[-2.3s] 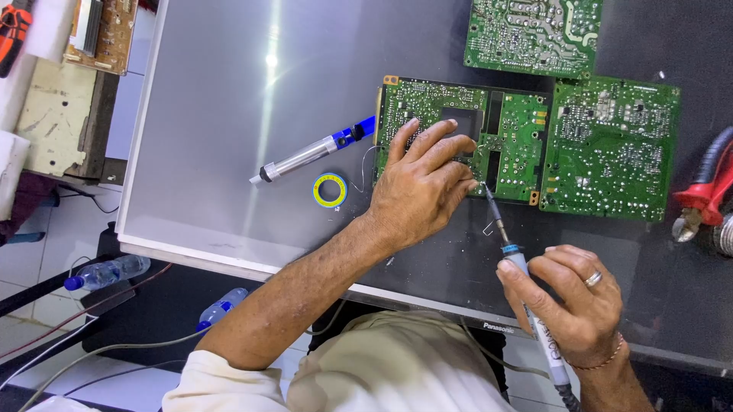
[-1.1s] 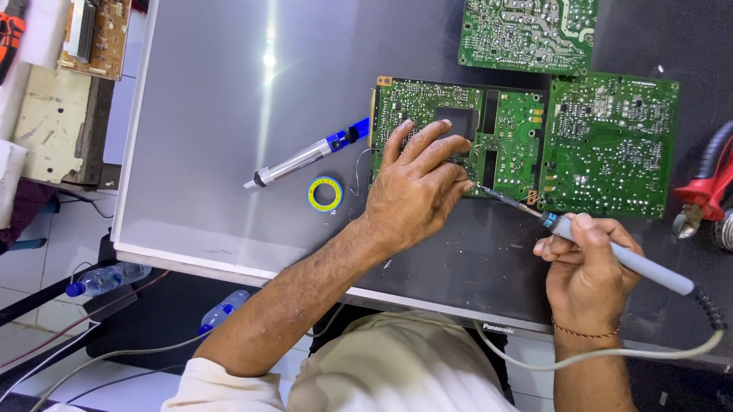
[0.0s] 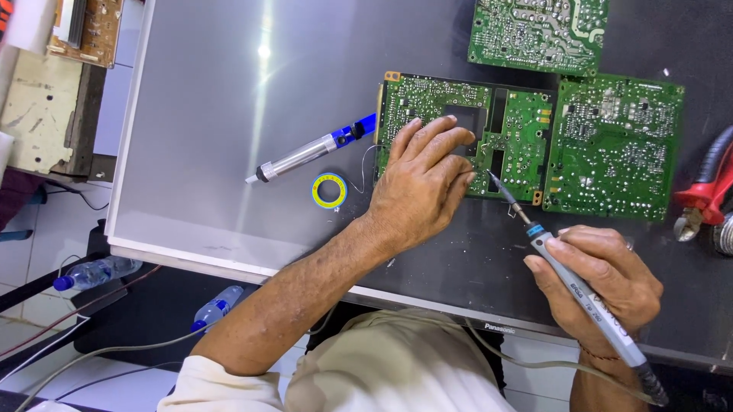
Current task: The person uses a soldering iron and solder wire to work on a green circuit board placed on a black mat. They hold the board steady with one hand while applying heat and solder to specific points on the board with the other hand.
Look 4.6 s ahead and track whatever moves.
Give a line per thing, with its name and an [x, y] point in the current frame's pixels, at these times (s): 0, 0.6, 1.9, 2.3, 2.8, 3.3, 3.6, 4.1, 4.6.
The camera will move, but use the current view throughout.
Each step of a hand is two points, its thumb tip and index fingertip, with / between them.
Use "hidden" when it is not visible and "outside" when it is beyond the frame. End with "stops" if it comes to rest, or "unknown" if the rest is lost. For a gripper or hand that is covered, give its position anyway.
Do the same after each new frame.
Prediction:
grey-blue soldering iron: [559, 264] [548, 270] [605, 268] [622, 276] [643, 263] [618, 236] [602, 223] [595, 222] [595, 234]
thin solder wire: [478, 173] [477, 172] [439, 209] [450, 165] [461, 120] [461, 143] [455, 150] stops
left hand: [469, 172]/[467, 170] [471, 173]/[467, 172] [439, 213]/[422, 200] [443, 172]/[440, 166] [457, 124]/[448, 125] [442, 152]/[444, 147] [441, 153]/[442, 156] stops
right hand: [527, 255]/[547, 246] [517, 255]/[532, 248] [586, 256]/[595, 245] [605, 265]/[609, 254] [627, 245]/[639, 238] [614, 230]/[633, 225] [596, 214]/[618, 211] [580, 207]/[595, 202] [576, 214]/[591, 213]

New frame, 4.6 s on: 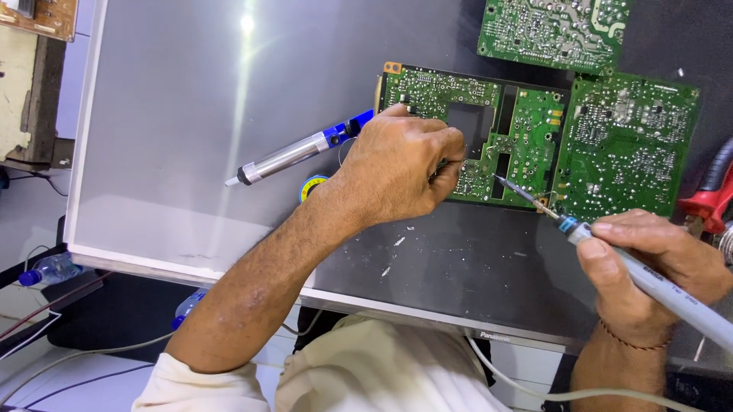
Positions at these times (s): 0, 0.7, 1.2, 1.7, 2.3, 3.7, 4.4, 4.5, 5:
grey-blue soldering iron: [607, 251] [590, 266] [585, 267] [581, 267] [577, 274] outside outside outside [644, 288]
right hand: [588, 229]/[604, 228] [561, 248]/[580, 247] [552, 250]/[571, 247] [551, 250]/[568, 248] [550, 261]/[566, 256] outside outside outside [638, 280]/[643, 274]

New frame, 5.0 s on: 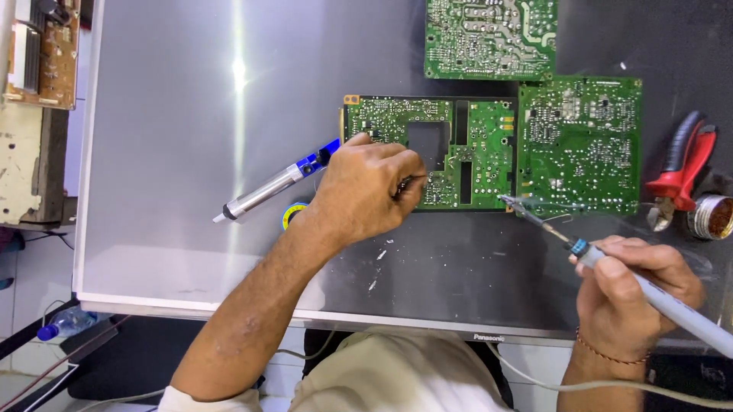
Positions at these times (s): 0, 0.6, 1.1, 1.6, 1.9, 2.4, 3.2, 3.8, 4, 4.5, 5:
grey-blue soldering iron: [613, 270] [575, 245] [571, 243] [542, 260] [533, 258] [527, 262] [565, 269] [543, 268] [538, 266] [529, 268] [525, 269]
left hand: [412, 179]/[413, 183] [432, 171]/[428, 173] stops
right hand: [605, 263]/[611, 257] [566, 236]/[575, 230] [564, 234]/[573, 226] [520, 253]/[541, 248] [510, 253]/[530, 248] [503, 260]/[520, 252] [549, 268]/[574, 258] [527, 263]/[549, 259] [520, 261]/[542, 260] [511, 263]/[531, 259] [504, 267]/[525, 262]

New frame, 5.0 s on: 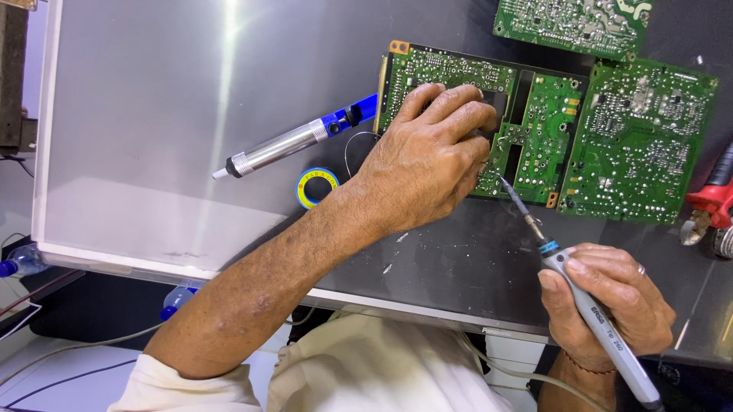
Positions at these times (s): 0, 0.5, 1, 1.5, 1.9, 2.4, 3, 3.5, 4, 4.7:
grey-blue soldering iron: [568, 278] [566, 279] [553, 285] [565, 284] [600, 273] [586, 272] [564, 280] [548, 288] stops
right hand: [544, 273]/[569, 271] [543, 276]/[565, 272] [523, 275]/[548, 276] [540, 284]/[563, 279] [596, 267]/[608, 263] [569, 263]/[590, 259] [540, 277]/[562, 273] [520, 276]/[541, 278] [518, 278]/[540, 277] [524, 280]/[548, 277]

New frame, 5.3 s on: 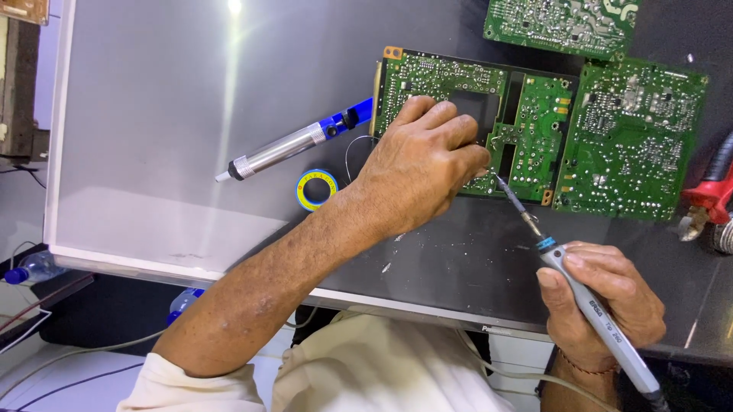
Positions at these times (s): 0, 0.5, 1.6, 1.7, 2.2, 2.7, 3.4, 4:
grey-blue soldering iron: [569, 276] [574, 278] [575, 278] [576, 280] [576, 280] [589, 285] [658, 312] [576, 278]
thin solder wire: [490, 168] [493, 171] [494, 170] [494, 171] [495, 170] [491, 156] [480, 158] [482, 170]
left hand: [468, 161]/[471, 165] [485, 162]/[480, 167] [493, 164]/[483, 166] [494, 164]/[485, 166] [492, 164]/[485, 164] [485, 153]/[478, 153] [473, 159]/[465, 157] [483, 163]/[470, 164]
right hand: [545, 271]/[568, 267] [544, 271]/[568, 266] [545, 268]/[563, 264] [545, 270]/[567, 266] [545, 269]/[568, 264] [566, 283]/[590, 277] [663, 317]/[665, 307] [563, 268]/[581, 266]

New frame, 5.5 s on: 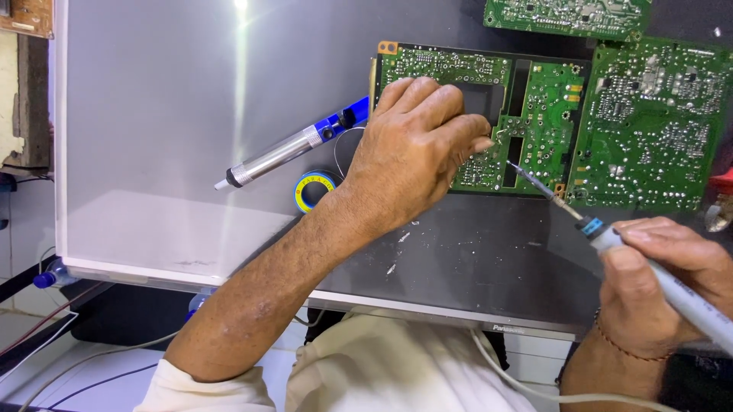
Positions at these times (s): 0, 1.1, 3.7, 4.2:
grey-blue soldering iron: [625, 254] [617, 239] hidden [660, 282]
left hand: [492, 138]/[480, 129] [477, 137]/[463, 137] stops
right hand: [618, 243]/[642, 245] [598, 226]/[618, 223] unknown

